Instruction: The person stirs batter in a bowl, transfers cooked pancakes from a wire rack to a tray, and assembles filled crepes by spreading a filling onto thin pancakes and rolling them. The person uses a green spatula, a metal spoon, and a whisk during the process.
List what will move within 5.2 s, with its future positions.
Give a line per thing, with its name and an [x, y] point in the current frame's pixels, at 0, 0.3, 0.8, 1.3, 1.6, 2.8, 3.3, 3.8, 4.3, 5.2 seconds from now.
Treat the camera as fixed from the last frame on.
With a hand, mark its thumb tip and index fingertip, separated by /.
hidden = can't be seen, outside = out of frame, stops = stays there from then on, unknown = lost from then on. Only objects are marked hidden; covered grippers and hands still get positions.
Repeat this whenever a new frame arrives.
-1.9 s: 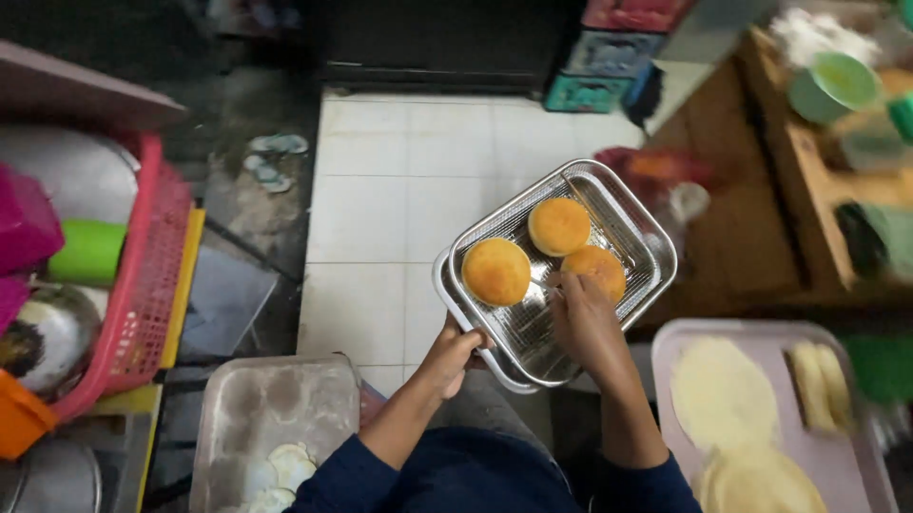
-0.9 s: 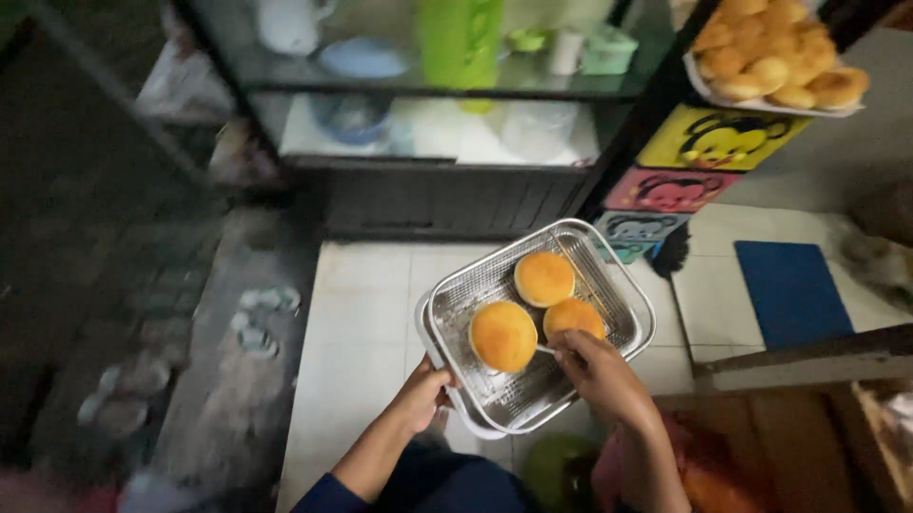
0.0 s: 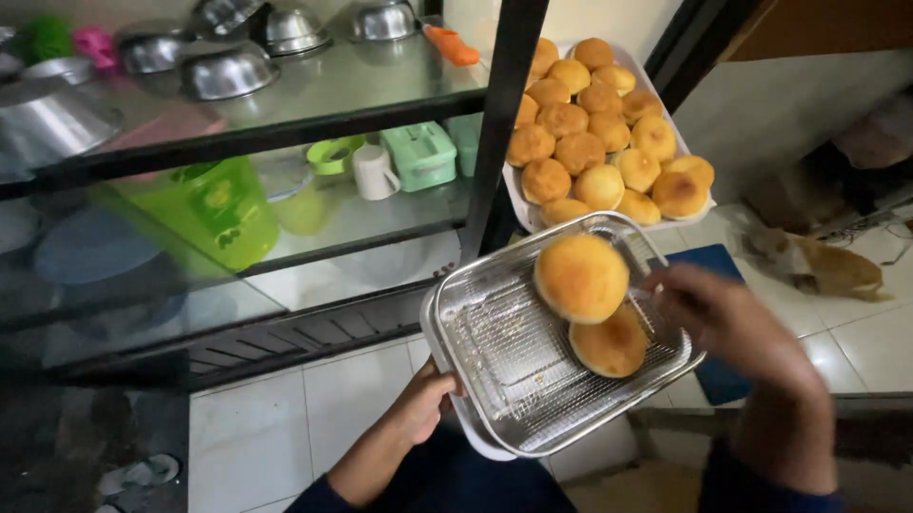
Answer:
wire basket with drip tray: [562, 335] [585, 282] [609, 222] [598, 218] [591, 225] [581, 243] [587, 240] [567, 234] stops
golden round bun: [581, 276] [642, 110] [541, 68] [554, 50] stops
golden round bun: [550, 287] [595, 227] [596, 174] [574, 172] [566, 180] [606, 283] [586, 295] [501, 266] [527, 276] [600, 270]
golden round bun: [609, 341] [631, 270] [655, 186] [642, 182] [637, 191] [631, 209] [647, 200] [621, 192] [621, 192] [619, 208]
metal spoon: [638, 294] [689, 140] [579, 75] [645, 111] [632, 148] [597, 219] [595, 237] [589, 190] [545, 205] [590, 220]
left hand: [465, 392]/[470, 363] [495, 334]/[496, 306] [560, 296]/[536, 272] [574, 302]/[540, 279] [565, 316]/[534, 293] [575, 326]/[532, 306] [586, 315]/[550, 294] [567, 328]/[540, 303] [564, 328]/[549, 334] [566, 336]/[551, 312]
right hand: [659, 303]/[641, 286] [712, 144]/[697, 141] [592, 73]/[584, 71] [699, 92]/[676, 89] [665, 135]/[653, 135] [604, 208]/[596, 217] [597, 223]/[592, 234] [612, 162]/[596, 170] [561, 186]/[548, 197] [608, 254]/[594, 231]

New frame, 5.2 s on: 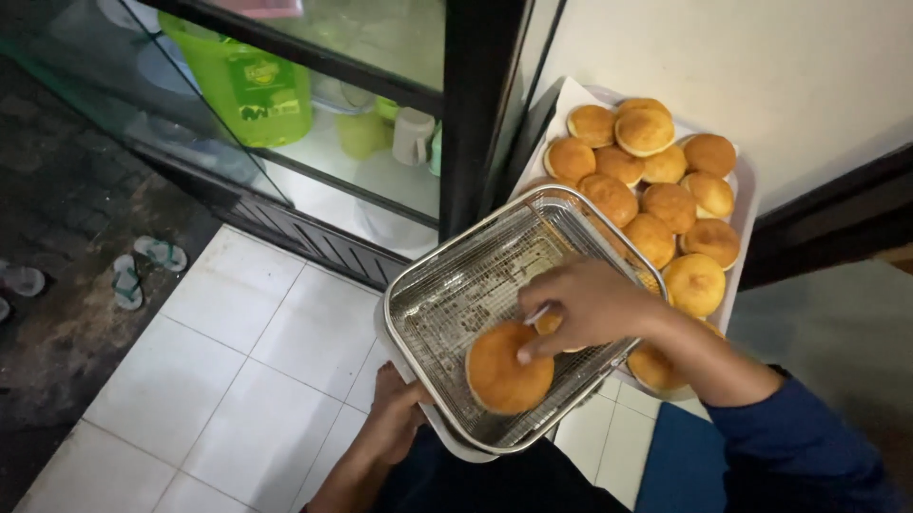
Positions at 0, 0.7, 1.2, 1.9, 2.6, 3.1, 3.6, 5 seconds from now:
wire basket with drip tray: [524, 319] [523, 320] [506, 321] [443, 354] [338, 371] [294, 346] [305, 346] [125, 154]
golden round bun: [509, 368] [657, 187] [657, 187] [657, 187] [657, 187] [657, 187] [657, 187] hidden
golden round bun: [556, 323] [566, 313] [553, 316] [487, 337] [625, 247] [625, 247] [625, 247] hidden
pale golden round bun: hidden hidden hidden [642, 294] [642, 294] [577, 290] [582, 287] hidden
metal spoon: [536, 315] [713, 167] [623, 279] [566, 280] [713, 235] [610, 287] [609, 271] [102, 68]
left hand: [437, 400]/[448, 369] [434, 401]/[441, 367] [415, 408]/[423, 371] [366, 450]/[356, 437] [265, 502]/[266, 505] [253, 488]/[248, 493] [265, 483]/[265, 492] [146, 264]/[132, 250]
right hand: [523, 359]/[536, 328] [742, 174]/[746, 176] [625, 283]/[613, 288] [501, 339]/[510, 313] [736, 229]/[740, 240] [625, 293]/[604, 270] [614, 294]/[608, 260] [137, 50]/[102, 57]

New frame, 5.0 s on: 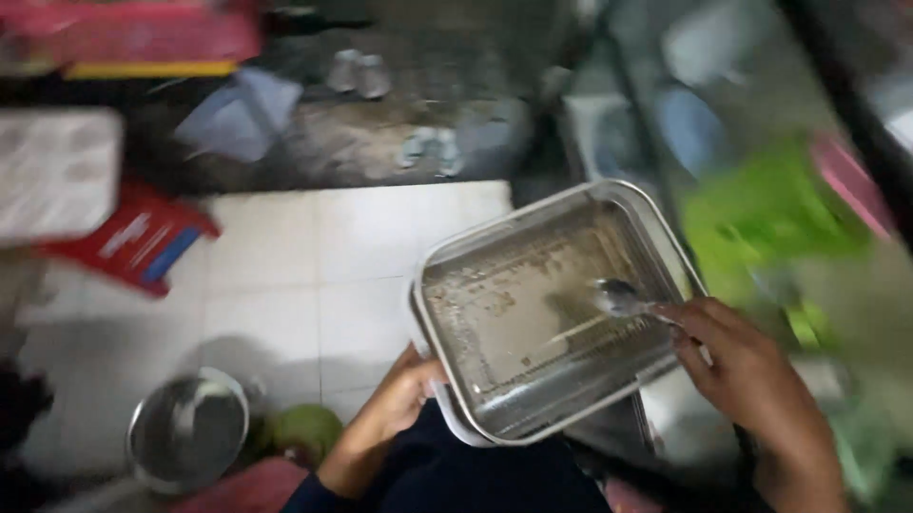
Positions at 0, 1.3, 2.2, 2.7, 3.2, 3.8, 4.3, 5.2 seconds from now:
wire basket with drip tray: [553, 312] [33, 185] outside outside outside outside outside outside
metal spoon: [642, 306] outside outside outside outside outside outside outside
left hand: [449, 380]/[458, 338] [151, 254]/[130, 264] outside outside outside outside outside outside
right hand: [679, 340]/[655, 312] outside outside outside outside outside outside outside

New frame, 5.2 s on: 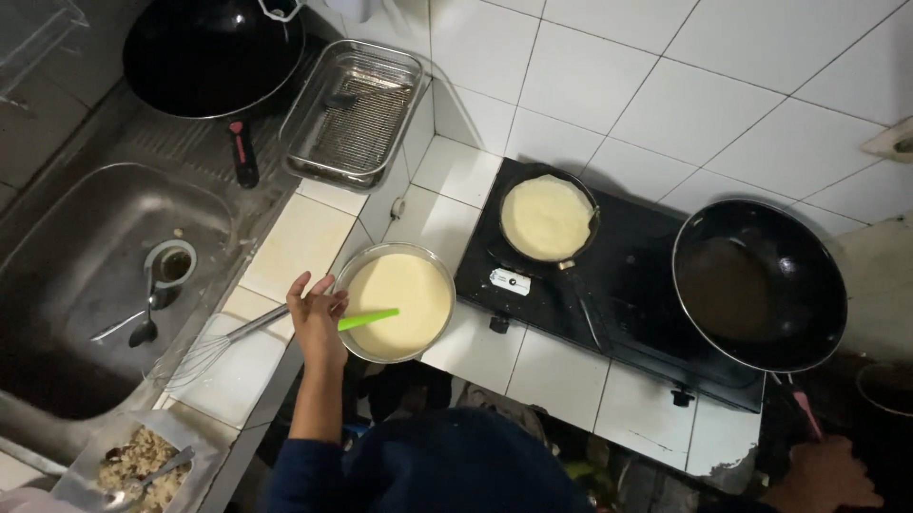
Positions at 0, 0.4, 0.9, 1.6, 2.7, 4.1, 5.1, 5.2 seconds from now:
green spatula: [367, 318] [367, 318] [367, 318] [342, 334] [431, 323] [408, 289] [414, 331] [415, 335]
left hand: [329, 300]/[306, 277] [332, 307]/[309, 282] [349, 360]/[325, 348] [377, 383]/[372, 353] [342, 341]/[336, 325] [336, 346]/[330, 334] stops
right hand: [808, 446]/[832, 442] [791, 412]/[838, 408] [567, 308]/[576, 290] [347, 342]/[333, 324] [451, 328]/[458, 329] [425, 304]/[425, 287] [437, 320]/[441, 315] [439, 329]/[441, 325]

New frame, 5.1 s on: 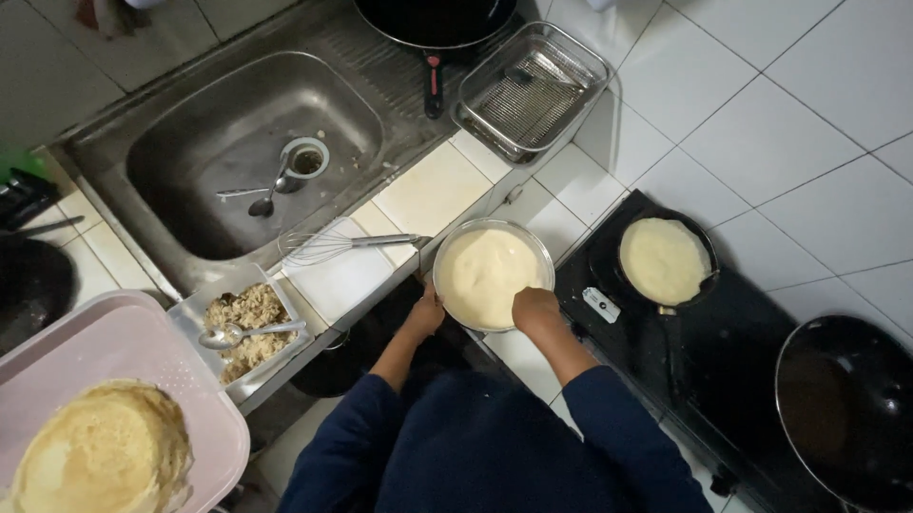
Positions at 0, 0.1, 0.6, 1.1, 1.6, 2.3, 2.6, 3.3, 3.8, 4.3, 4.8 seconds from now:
green spatula: [510, 308] [510, 312] [517, 287] [516, 320] [528, 313] [443, 303] stops
small black pan with crepe: [666, 261] [666, 261] [666, 261] [666, 261] [666, 261] [665, 260] [674, 264] [678, 266] [675, 261] [649, 294] hidden
left hand: [441, 294]/[434, 279] [444, 293]/[436, 276] [443, 293]/[436, 279] [454, 293]/[446, 278] [446, 296]/[437, 283] [446, 302]/[436, 283] [448, 299]/[435, 286] [451, 295]/[437, 294] [423, 310]/[416, 302] [398, 338]/[388, 316] outside
right hand: [523, 308]/[526, 305] [526, 317]/[526, 314] [519, 316]/[523, 294] [529, 342]/[527, 322] [534, 346]/[535, 324] [644, 355]/[669, 362] [608, 336]/[619, 342] [613, 331]/[622, 334] [618, 332]/[627, 337] [610, 307]/[624, 302] outside/[43, 490]

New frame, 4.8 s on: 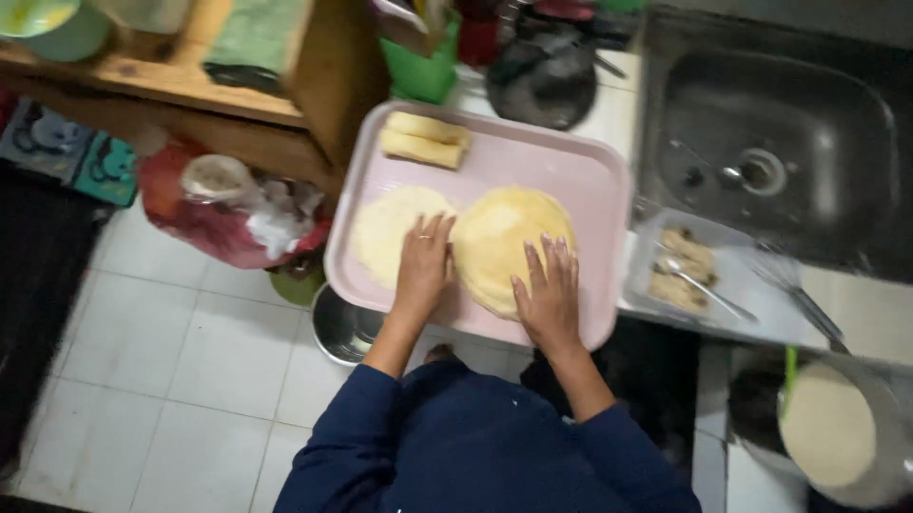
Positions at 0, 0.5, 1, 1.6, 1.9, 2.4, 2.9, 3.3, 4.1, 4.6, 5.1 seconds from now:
metal serving spoon: [705, 289] [705, 289] [690, 276] [713, 271] [744, 270] [736, 253] [486, 244] [414, 252] [536, 224] [682, 273] [674, 289]
spoonful of shredded filling: hidden hidden hidden hidden hidden [709, 252] [454, 239] [398, 252] stops
left hand: [448, 252]/[453, 216] [420, 256]/[414, 222] [539, 268]/[560, 229] [628, 311]/[654, 277] [627, 311]/[651, 274] [626, 297]/[646, 265] [401, 254]/[406, 225] [384, 263]/[387, 241] [391, 271]/[396, 245] stops
right hand: [514, 275]/[527, 243] [624, 272]/[643, 254] [700, 289]/[703, 282] [659, 251]/[689, 241] [669, 242]/[704, 255] [723, 248]/[719, 261] [451, 244]/[478, 245] [414, 253]/[427, 250] [565, 249]/[557, 236] [707, 274]/[713, 266] [402, 264]/[400, 256]

